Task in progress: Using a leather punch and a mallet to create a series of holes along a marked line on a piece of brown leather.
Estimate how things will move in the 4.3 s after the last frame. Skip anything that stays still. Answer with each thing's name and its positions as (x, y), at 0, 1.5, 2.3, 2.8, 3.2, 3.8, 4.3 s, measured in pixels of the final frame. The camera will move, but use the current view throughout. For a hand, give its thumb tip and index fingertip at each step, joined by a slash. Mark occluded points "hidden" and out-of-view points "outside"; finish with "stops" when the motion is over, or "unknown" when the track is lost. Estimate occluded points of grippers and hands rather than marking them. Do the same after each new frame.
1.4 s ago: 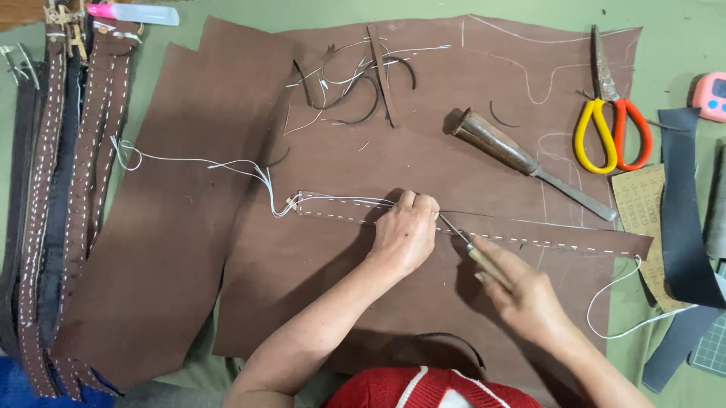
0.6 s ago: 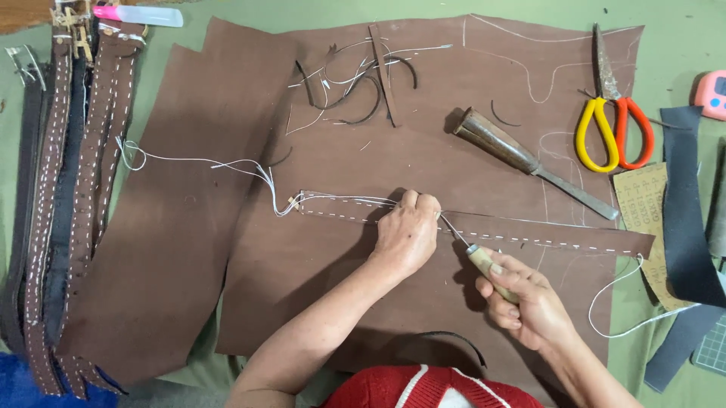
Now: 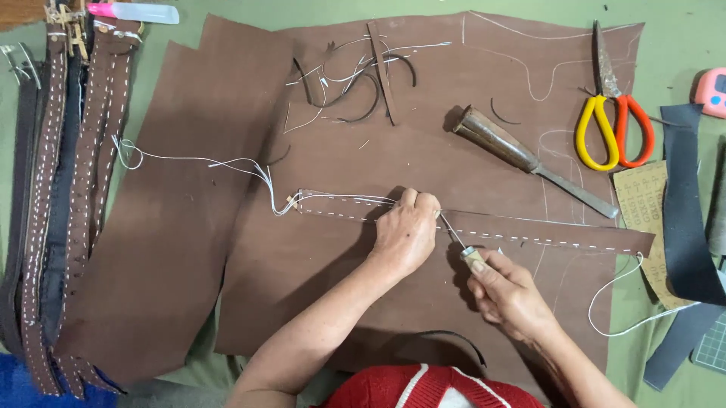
wooden-handled awl: (472, 258) (500, 231) (501, 225) (463, 226) (485, 231) (486, 249) (481, 249)
left hand: (430, 213)/(431, 214) (432, 218)/(434, 207) (436, 219)/(440, 207) (451, 228)/(460, 205) (431, 220)/(432, 209) stops
right hand: (475, 264)/(465, 259) (514, 240)/(517, 221) (545, 225)/(529, 216) (451, 241)/(467, 207) (471, 238)/(490, 218) (468, 250)/(476, 235) (459, 257)/(470, 242)

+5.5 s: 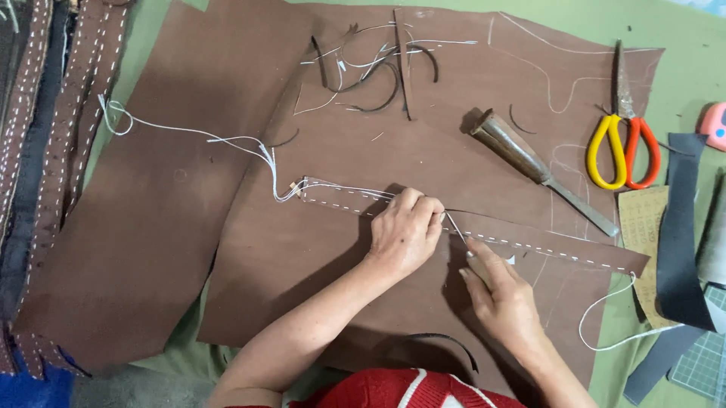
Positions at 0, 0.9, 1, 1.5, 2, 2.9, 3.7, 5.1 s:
wooden-handled awl: (474, 258) (473, 270) (473, 269) (476, 264) (473, 263) (478, 267) (511, 228) hidden
left hand: (433, 218)/(434, 215) (435, 218)/(433, 218) (435, 218)/(431, 218) (441, 221)/(434, 212) (437, 221)/(430, 218) (439, 219)/(430, 219) (438, 227)/(441, 210) (465, 267)/(462, 229)
right hand: (467, 277)/(471, 241) (482, 278)/(472, 262) (485, 277)/(464, 261) (477, 275)/(476, 260) (472, 277)/(471, 258) (475, 282)/(482, 259) (497, 245)/(518, 219) (501, 230)/(504, 209)

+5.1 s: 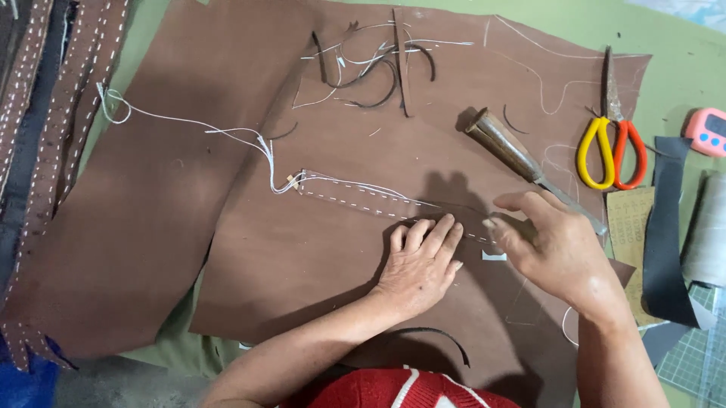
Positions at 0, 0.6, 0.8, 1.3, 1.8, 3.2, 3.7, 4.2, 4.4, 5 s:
wooden-handled awl: hidden (537, 215) (529, 214) (521, 208) (518, 209) (516, 209) (492, 218) (492, 222) (495, 221) (489, 219)
large metal chisel: (530, 171) (530, 171) (530, 171) (530, 171) (530, 171) (530, 171) (530, 171) (530, 171) (531, 164) (585, 240)
left hand: (459, 263)/(457, 225) (457, 264)/(459, 227) (457, 265)/(459, 227) (457, 265)/(459, 227) (455, 266)/(459, 228) (455, 266)/(458, 228) (484, 245)/(471, 185) (492, 236)/(496, 209) (493, 236)/(497, 208) (490, 229)/(483, 217)
right hand: (495, 224)/(498, 204) (527, 207)/(527, 200) (528, 207)/(514, 203) (522, 199)/(510, 198) (517, 199)/(508, 199) (511, 199)/(505, 202) (461, 215)/(478, 203) (508, 192)/(527, 171) (505, 175)/(526, 141) (546, 258)/(566, 199)

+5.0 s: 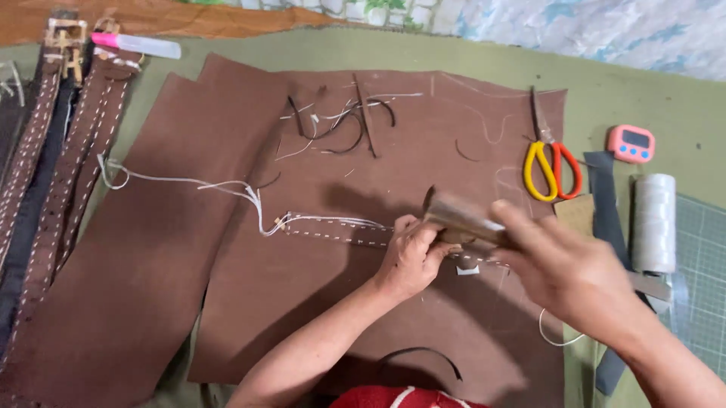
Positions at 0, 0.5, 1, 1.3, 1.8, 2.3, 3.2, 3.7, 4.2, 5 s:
wooden-handled awl: (454, 236) (450, 233) (448, 235) (451, 240) (461, 258) (447, 286) (471, 255) (455, 283) (471, 255) (455, 273)
large metal chisel: (528, 241) (532, 233) (509, 196) stops
left hand: (457, 244)/(448, 234) (448, 242)/(452, 229) (454, 247)/(450, 224) (445, 245)/(444, 221) (421, 253)/(419, 235) (421, 252)/(418, 234) (417, 255)/(418, 234) (421, 252)/(417, 233) (419, 256)/(415, 236) (421, 255)/(419, 243)
right hand: (500, 261)/(503, 210) (542, 272)/(508, 216) (493, 202)/(502, 179) (435, 253)/(443, 222) (449, 267)/(449, 247) (438, 289)/(435, 276) (447, 255)/(456, 241) (444, 296)/(438, 287) (454, 265)/(468, 249) (454, 286)/(472, 292)

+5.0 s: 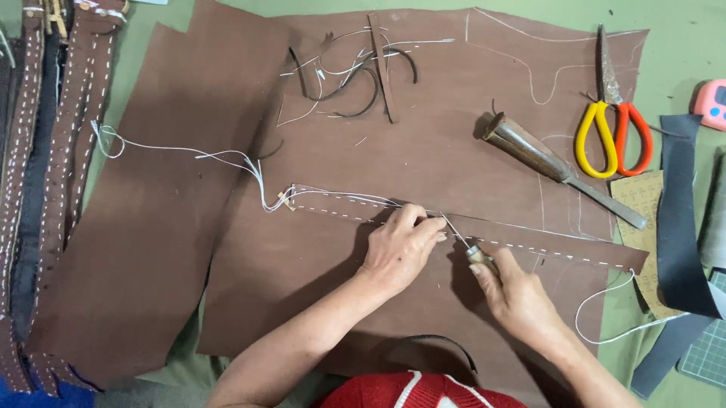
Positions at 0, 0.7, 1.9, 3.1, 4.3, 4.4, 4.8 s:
wooden-handled awl: (479, 257) (511, 260) (493, 255) (479, 224) (473, 213) (471, 209) (475, 215)
large metal chisel: (558, 170) (558, 170) (558, 170) (556, 164) (559, 222) (563, 179) (549, 181)
left hand: (442, 236)/(439, 224) (441, 236)/(437, 213) (438, 238)/(438, 213) (489, 237)/(493, 215) (479, 229)/(483, 204) (480, 226)/(479, 203) (470, 229)/(486, 201)
right hand: (477, 271)/(497, 279) (512, 276)/(509, 248) (488, 267)/(486, 245) (528, 173)/(553, 138) (525, 237)/(536, 184) (533, 189)/(550, 142) (488, 262)/(480, 202)

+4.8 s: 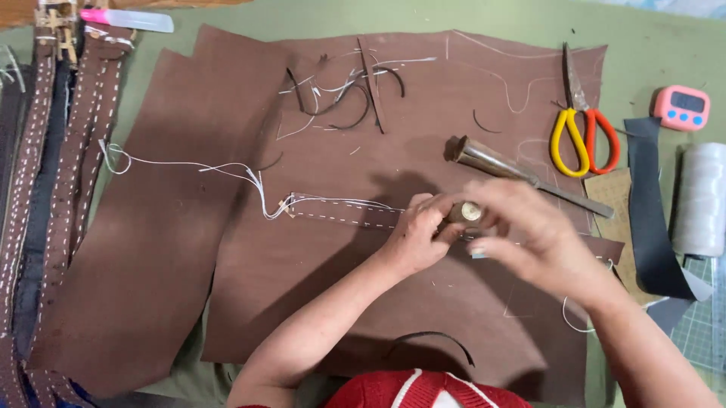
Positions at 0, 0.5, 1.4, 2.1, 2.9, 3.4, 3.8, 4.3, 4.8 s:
wooden-handled awl: (462, 213) (494, 226) (492, 234) (499, 230) (502, 230) (490, 251) (479, 256) (489, 251) (482, 253)
left hand: (458, 227)/(471, 199) (441, 255)/(441, 228) (442, 258)/(445, 226) stops
right hand: (474, 250)/(464, 196) (520, 240)/(548, 237) (492, 242)/(507, 225) (494, 220)/(491, 213) (477, 229)/(489, 222) (480, 267)/(489, 250) (475, 275)/(483, 248) (491, 271)/(494, 249) (476, 271)/(485, 250)

